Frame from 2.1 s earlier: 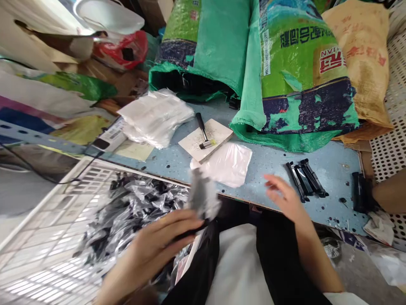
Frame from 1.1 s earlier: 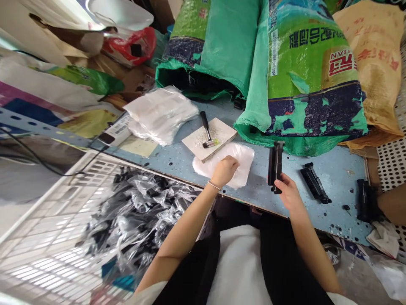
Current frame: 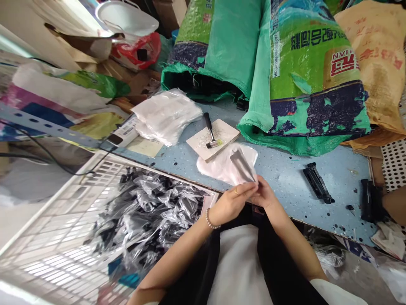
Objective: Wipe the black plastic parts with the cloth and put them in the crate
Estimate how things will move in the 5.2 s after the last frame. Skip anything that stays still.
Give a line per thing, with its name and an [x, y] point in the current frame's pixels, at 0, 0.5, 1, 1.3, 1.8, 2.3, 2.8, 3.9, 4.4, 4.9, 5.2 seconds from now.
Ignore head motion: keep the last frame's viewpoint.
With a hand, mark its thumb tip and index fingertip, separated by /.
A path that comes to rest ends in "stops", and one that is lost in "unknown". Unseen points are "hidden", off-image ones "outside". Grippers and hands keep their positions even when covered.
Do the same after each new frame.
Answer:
pair of black plastic parts: [318, 183] [318, 183] [295, 176] [297, 177] [258, 148] [249, 176] [241, 169] hidden hidden hidden hidden
clear plastic bag: hidden [229, 164] [229, 164] [229, 164] [231, 164] [235, 163] [240, 167] hidden hidden hidden hidden
right hand: [251, 176]/[247, 184] [290, 185]/[290, 174] [286, 190]/[284, 183] [293, 186]/[304, 178] [265, 155]/[259, 157] [257, 180]/[248, 184] [244, 189]/[241, 183] [274, 193]/[270, 188] [290, 128]/[292, 123] [287, 136]/[284, 138] [297, 168]/[293, 163]

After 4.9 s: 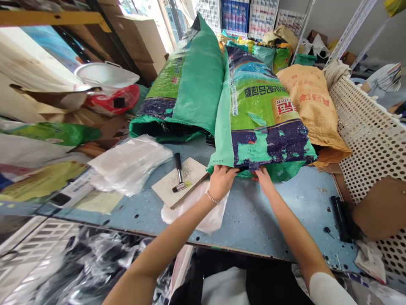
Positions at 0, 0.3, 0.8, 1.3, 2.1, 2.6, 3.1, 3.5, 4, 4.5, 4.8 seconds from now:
pair of black plastic parts: hidden [258, 207] [250, 237] [250, 229] [243, 231] [254, 229] [267, 240] [282, 232] [295, 225] [298, 215] [298, 215]
left hand: [237, 172]/[238, 170] [240, 220]/[241, 208] [250, 225]/[256, 209] [256, 231]/[247, 200] [250, 218]/[247, 197] [255, 218]/[253, 199] [266, 224]/[267, 220] [275, 220]/[277, 207] [256, 239]/[260, 226] [209, 231]/[212, 222] [209, 231]/[214, 222]
right hand: [253, 167]/[252, 168] [264, 200]/[262, 193] [261, 217]/[257, 204] [261, 207]/[262, 218] [257, 211]/[257, 222] [259, 226]/[257, 224] [271, 224]/[268, 218] [286, 215]/[284, 210] [286, 220]/[290, 203] [246, 164]/[246, 161] [235, 151]/[233, 155]

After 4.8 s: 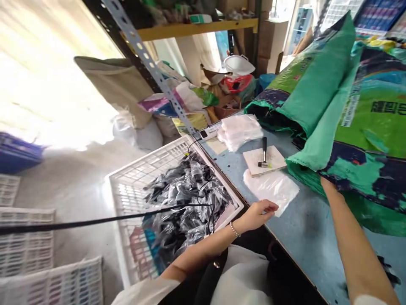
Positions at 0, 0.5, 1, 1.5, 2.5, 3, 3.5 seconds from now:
pair of black plastic parts: hidden [315, 216] [337, 270] [324, 257] [320, 243] [328, 262] [328, 262]
left hand: [275, 215]/[280, 211] [317, 211]/[316, 215] [332, 252]/[329, 241] [332, 260]/[325, 247] [320, 238]/[319, 228] [305, 213]/[304, 203] [306, 206]/[301, 197]
right hand: [321, 163]/[314, 165] [309, 251]/[309, 233] [352, 259]/[340, 237] [346, 255]/[337, 249] [326, 196]/[323, 190] [307, 178]/[309, 175] [306, 178]/[302, 173]

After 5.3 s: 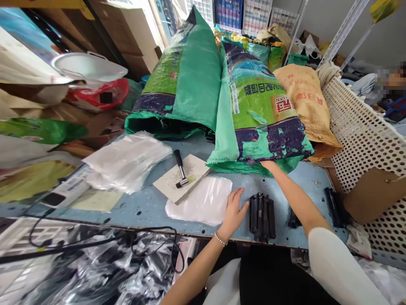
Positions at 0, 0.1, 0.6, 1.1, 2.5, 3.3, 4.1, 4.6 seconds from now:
pair of black plastic parts: [268, 218] [268, 218] [268, 218] [268, 218] [268, 218] [268, 218] [271, 218] [290, 213]
pair of black plastic parts: hidden [261, 172] [254, 216] [242, 208] [248, 214] hidden hidden hidden
pair of black plastic parts: hidden hidden hidden hidden hidden [255, 213] [234, 200] [248, 210]
left hand: [246, 201]/[244, 189] [245, 197]/[243, 186] [254, 208]/[259, 201] [243, 192]/[250, 189] [242, 199]/[239, 190] [266, 212]/[259, 209] [240, 196]/[230, 189] [248, 207]/[244, 193]
right hand: [252, 158]/[252, 156] [254, 168]/[253, 165] [272, 201]/[268, 198] [253, 214]/[255, 212] unknown

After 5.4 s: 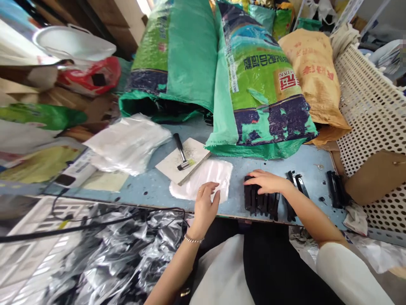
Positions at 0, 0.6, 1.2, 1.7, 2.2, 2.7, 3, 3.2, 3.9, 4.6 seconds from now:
pair of black plastic parts: [251, 195] [240, 181] [227, 190] [213, 184] [185, 271] hidden hidden hidden hidden hidden
clear plastic bag: [203, 179] [207, 181] [208, 180] [213, 182] [186, 270] hidden hidden hidden hidden hidden
clear plastic bag: hidden hidden hidden hidden [205, 182] [210, 179] [213, 178] [227, 178] [217, 177] [220, 172]
left hand: [218, 191]/[220, 186] [212, 181]/[211, 185] [201, 185]/[208, 172] [220, 216]/[230, 202] [176, 284]/[181, 281] [204, 199]/[207, 190] [208, 187]/[210, 171] [213, 181]/[219, 179] [210, 180]/[215, 177] [198, 173]/[201, 170]
right hand: [255, 188]/[243, 183] [254, 174]/[245, 169] [234, 192]/[225, 202] [223, 195]/[220, 200] [264, 189]/[251, 188] [228, 177]/[226, 174] [224, 177]/[226, 180] [240, 173]/[242, 177] [225, 174]/[223, 176] [227, 158]/[226, 157]

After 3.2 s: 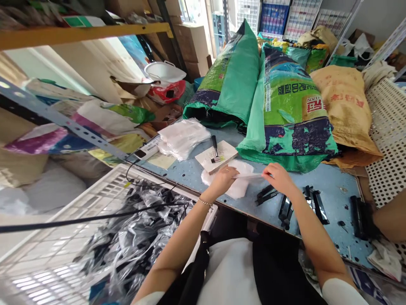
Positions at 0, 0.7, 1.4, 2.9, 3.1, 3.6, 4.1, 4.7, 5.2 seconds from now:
clear plastic bag: [247, 176] [239, 175] [242, 171] [236, 172] [237, 176] [238, 209] [195, 189] [85, 131] [40, 101]
black cable: [140, 211] [140, 211] [140, 211] [140, 211] [140, 211] [140, 211] [86, 271] [23, 183] [15, 154]
left hand: [236, 177]/[240, 177] [233, 176]/[237, 175] [225, 168]/[227, 166] [233, 173]/[230, 166] [231, 170]/[230, 172] [234, 212]/[234, 212] [135, 192]/[137, 185] [56, 118]/[64, 126] outside/[1, 104]
right hand: [261, 173]/[261, 177] [247, 173]/[245, 174] [251, 159]/[250, 159] [238, 168]/[234, 165] [241, 185]/[237, 178] [242, 206]/[242, 208] [190, 195]/[196, 201] [61, 128]/[77, 131] [49, 96]/[52, 101]

